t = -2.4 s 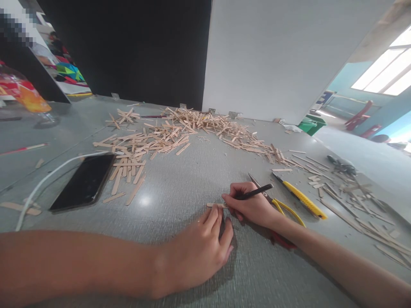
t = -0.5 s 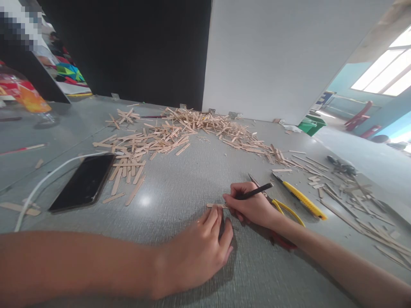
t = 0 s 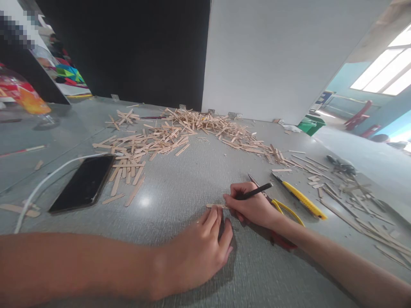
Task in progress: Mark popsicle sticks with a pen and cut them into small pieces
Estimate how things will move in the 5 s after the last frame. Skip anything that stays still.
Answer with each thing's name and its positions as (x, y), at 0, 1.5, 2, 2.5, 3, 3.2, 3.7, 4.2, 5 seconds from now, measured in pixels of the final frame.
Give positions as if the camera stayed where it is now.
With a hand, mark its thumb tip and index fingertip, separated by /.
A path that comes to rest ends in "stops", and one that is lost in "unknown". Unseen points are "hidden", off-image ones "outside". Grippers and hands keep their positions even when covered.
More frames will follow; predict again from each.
black pen: (252, 193) (251, 192) (251, 192) (251, 192) (250, 188) (199, 158) stops
yellow and black utility knife: (300, 197) (300, 197) (300, 197) (300, 197) (300, 197) (300, 197) (293, 190) (265, 193) (291, 184)
wooden popsicle stick: (218, 206) (219, 206) (219, 206) (219, 206) (223, 206) (225, 206) (226, 215) (231, 223) (226, 222)
left hand: (232, 247)/(228, 223) (233, 247)/(228, 223) (232, 247)/(227, 223) (233, 248)/(228, 223) (234, 246)/(230, 221) (234, 245)/(230, 220) (217, 228)/(227, 215) (236, 265)/(233, 226) (219, 252)/(231, 228)
right hand: (222, 198)/(236, 207) (226, 198)/(237, 207) (225, 198)/(237, 206) (226, 199)/(238, 207) (233, 182)/(231, 180) (245, 181)/(236, 166) (294, 195)/(294, 198) (267, 189)/(257, 205) (280, 182)/(287, 180)

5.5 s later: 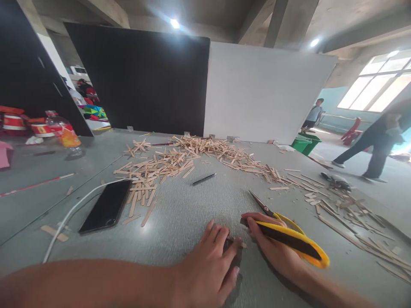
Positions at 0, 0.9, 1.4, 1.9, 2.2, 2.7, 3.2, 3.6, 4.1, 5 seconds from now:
yellow and black utility knife: (286, 238) (296, 262) (296, 266) (285, 239) (283, 237) (280, 234) (280, 234) (281, 235) (281, 236) (283, 241)
wooden popsicle stick: (234, 240) (233, 236) (236, 236) (237, 236) (236, 232) (236, 231) (236, 231) (236, 230) (237, 232) (240, 234)
left hand: (240, 272)/(242, 243) (237, 264)/(245, 254) (239, 266)/(249, 249) (241, 267)/(249, 248) (243, 273)/(250, 246) (239, 268)/(247, 246) (239, 267)/(248, 244) (239, 267)/(246, 243) (238, 267)/(246, 245) (244, 283)/(255, 245)
right hand: (249, 219)/(243, 220) (251, 233)/(248, 244) (249, 236)/(246, 244) (243, 225)/(245, 236) (242, 224)/(246, 238) (241, 224)/(244, 236) (241, 224)/(243, 236) (240, 224)/(242, 234) (241, 226)/(243, 236) (243, 224)/(246, 236)

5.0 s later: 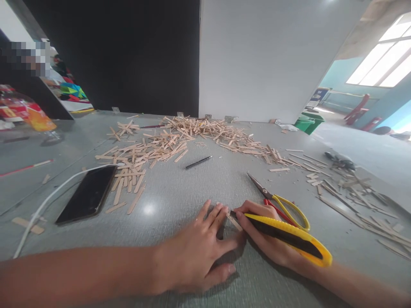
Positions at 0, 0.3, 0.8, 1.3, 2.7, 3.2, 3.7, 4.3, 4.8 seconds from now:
yellow and black utility knife: (284, 234) (285, 236) (286, 234) (292, 235) (284, 230) (285, 231) (286, 238) (290, 241) (293, 237)
right hand: (237, 212)/(240, 224) (237, 214)/(244, 229) (238, 211)/(252, 231) (241, 210)/(244, 224) (237, 213)/(239, 223) (237, 213)/(244, 227) (236, 218)/(248, 232) (237, 218)/(252, 234) (243, 215)/(249, 230)

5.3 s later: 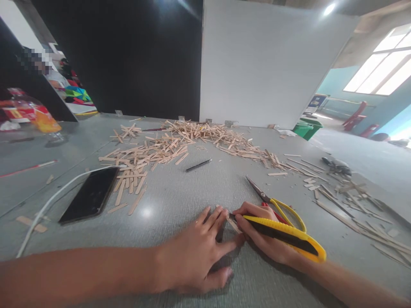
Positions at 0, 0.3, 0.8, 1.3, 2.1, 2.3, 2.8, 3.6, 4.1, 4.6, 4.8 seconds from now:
left hand: (232, 277)/(250, 232) (234, 292)/(246, 230) (230, 280)/(247, 232) (234, 286)/(247, 232) (233, 288)/(249, 232) (232, 278)/(249, 229) (226, 272)/(248, 231) (225, 275)/(248, 234) (228, 276)/(245, 232) stops
right hand: (235, 215)/(240, 227) (235, 212)/(247, 230) (237, 216)/(250, 235) (235, 217)/(240, 229) (234, 216)/(241, 231) (235, 214)/(244, 232) (235, 218)/(248, 235) (238, 217)/(249, 236) (235, 218)/(236, 224) (234, 217)/(236, 225) (234, 217)/(239, 228)

